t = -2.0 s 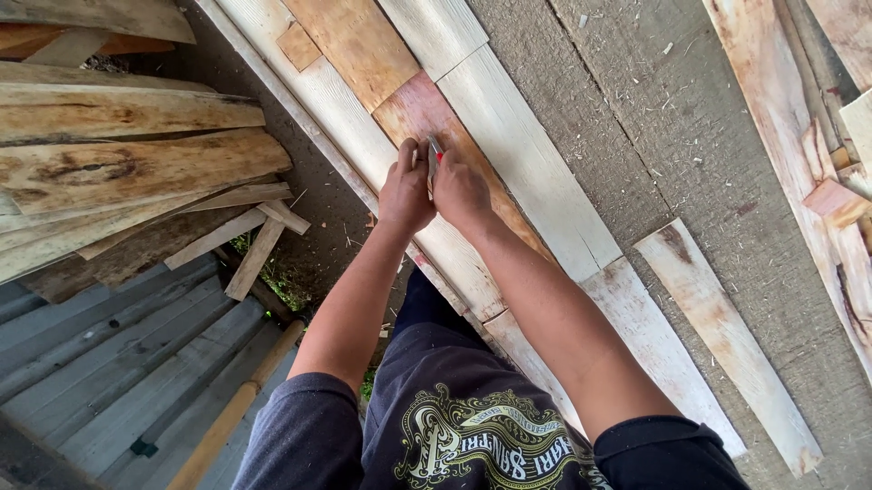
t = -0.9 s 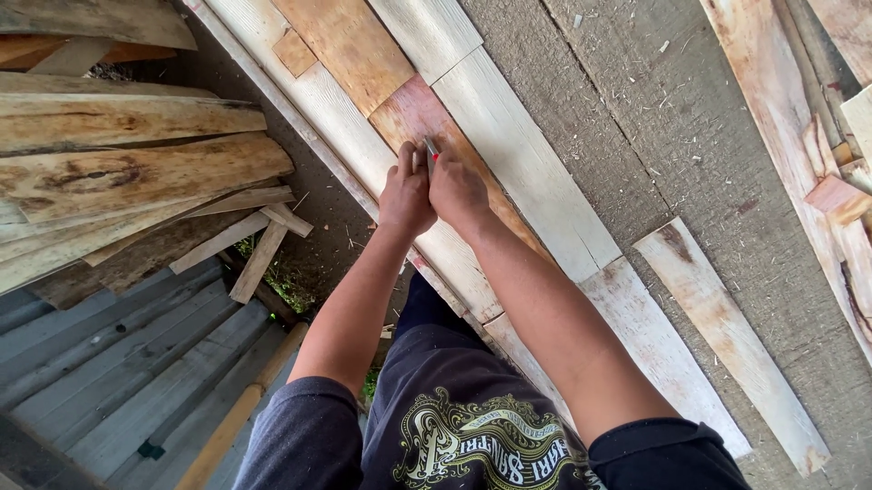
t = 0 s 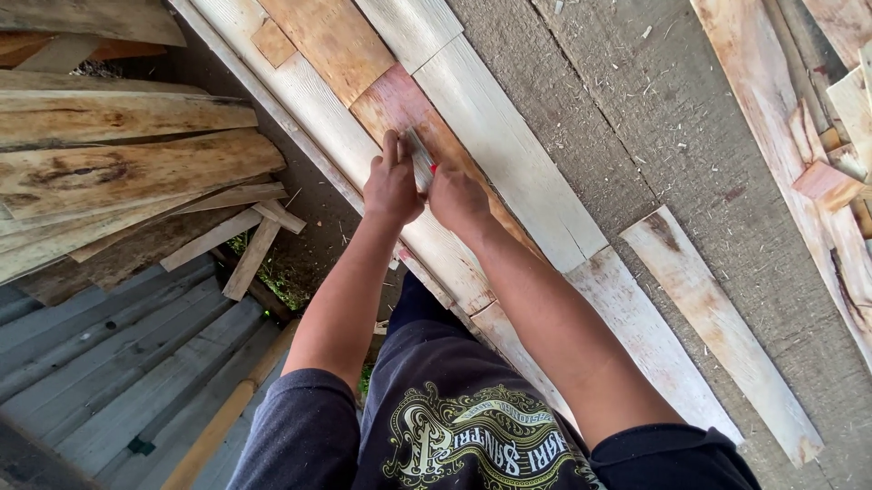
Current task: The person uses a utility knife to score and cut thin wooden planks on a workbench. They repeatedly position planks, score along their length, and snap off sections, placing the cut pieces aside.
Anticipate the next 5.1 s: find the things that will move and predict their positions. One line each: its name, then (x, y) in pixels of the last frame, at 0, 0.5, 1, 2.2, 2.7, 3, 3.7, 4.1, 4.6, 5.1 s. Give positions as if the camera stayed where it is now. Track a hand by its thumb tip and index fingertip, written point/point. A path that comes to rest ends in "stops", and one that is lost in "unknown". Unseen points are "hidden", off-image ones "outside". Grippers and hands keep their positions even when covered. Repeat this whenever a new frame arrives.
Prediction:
red utility knife: (432, 166) (440, 181) (450, 193) (442, 174) (444, 180) (446, 185) (461, 207) (472, 225) (472, 224) (484, 238)
short pale veneer strip: (424, 177) (430, 181) (440, 195) (440, 207) (438, 204) (440, 203) (449, 209) (454, 215) (459, 218) (463, 224)
left hand: (426, 198)/(400, 137) (431, 201)/(400, 138) (436, 201)/(402, 139) (433, 202)/(409, 138) (435, 202)/(421, 137) (436, 203)/(421, 138) (437, 203)/(420, 137) (435, 200)/(418, 135) (457, 208)/(439, 162) (457, 209)/(442, 164)
right hand: (433, 186)/(442, 182) (436, 199)/(449, 197) (453, 208)/(460, 208) (441, 186)/(450, 186) (446, 192)/(454, 192) (449, 198)/(457, 200) (464, 221)/(471, 221) (473, 238)/(481, 235) (474, 239)/(482, 234) (484, 255)/(494, 248)

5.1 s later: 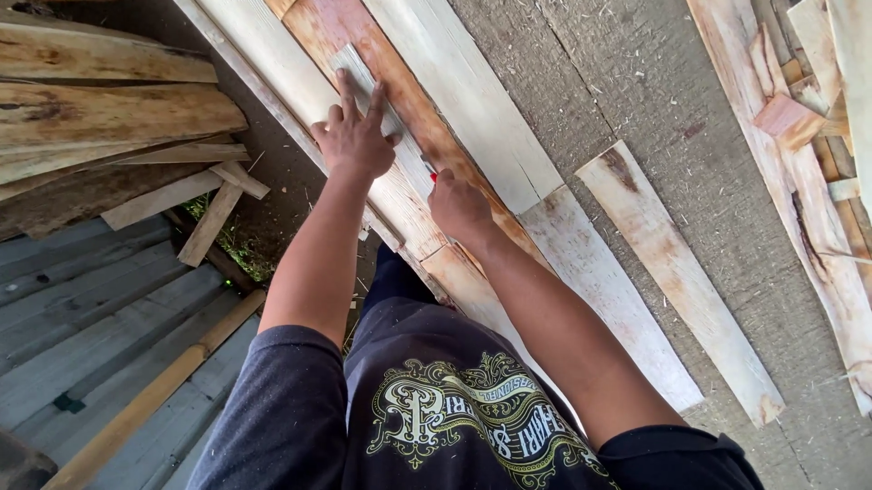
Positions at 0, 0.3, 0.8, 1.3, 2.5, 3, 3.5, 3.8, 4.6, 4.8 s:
red utility knife: (433, 174) (441, 188) (453, 206) (461, 221) (467, 221) (476, 220) (446, 203) (470, 199) (542, 139) (498, 168)
short pale veneer strip: (405, 150) (403, 148) (401, 146) (404, 149) (400, 151) (397, 150) (389, 141) (409, 143) outside outside
thin pale wood sliver: hidden hidden hidden hidden hidden (464, 109) (443, 85) (444, 104) outside (449, 73)
left hand: (397, 131)/(380, 79) (397, 133)/(379, 79) (397, 133)/(380, 79) (396, 135)/(380, 82) (392, 159)/(379, 92) (367, 129)/(365, 52) (344, 103)/(354, 71) (371, 80)/(374, 67) outside outside
right hand: (433, 191)/(444, 187) (445, 204)/(454, 201) (455, 223)/(464, 220) (465, 237)/(473, 237) (461, 232)/(476, 219) (468, 223)/(479, 226) (438, 211)/(447, 206) (459, 200)/(470, 202) (527, 131)/(529, 129) (481, 164)/(483, 166)

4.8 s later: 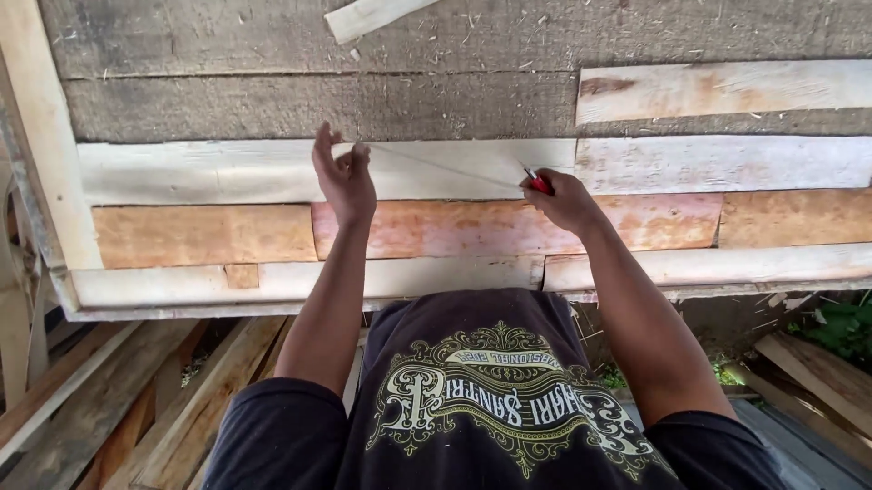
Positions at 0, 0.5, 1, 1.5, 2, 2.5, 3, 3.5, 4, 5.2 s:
red utility knife: (538, 182) (524, 198) (538, 192) (539, 191) (543, 194) (538, 192) (534, 195) (538, 188) stops
thin pale wood sliver: (443, 167) (422, 202) (436, 199) (439, 197) (443, 197) (440, 199) stops
left hand: (356, 145)/(322, 126) (334, 206)/(329, 196) (359, 212)/(353, 198) (394, 225)/(370, 198) (397, 227)/(379, 197) (404, 237)/(389, 199) (404, 238)/(389, 197) (404, 238)/(391, 197) (405, 239)/(390, 198) (345, 209)/(327, 204)
right hand: (526, 194)/(526, 191) (510, 209)/(516, 196) (523, 204)/(532, 199) (517, 201)/(536, 194) (522, 202)/(537, 197) (516, 200)/(537, 196) (514, 199)/(534, 196) stops

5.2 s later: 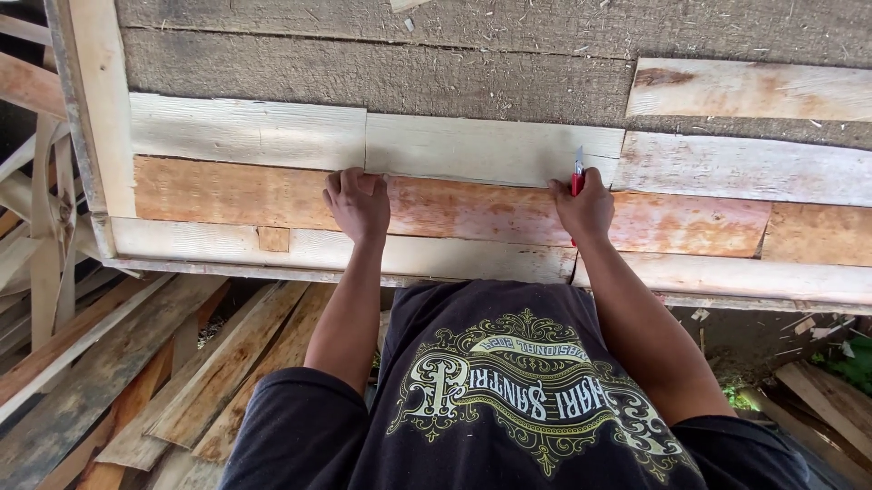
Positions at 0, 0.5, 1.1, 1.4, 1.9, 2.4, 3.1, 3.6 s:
left hand: (379, 185)/(362, 177) (386, 182)/(365, 176) (382, 183)/(368, 180) (379, 184)/(371, 185) (393, 192)/(365, 171) (403, 197)/(380, 173) stops

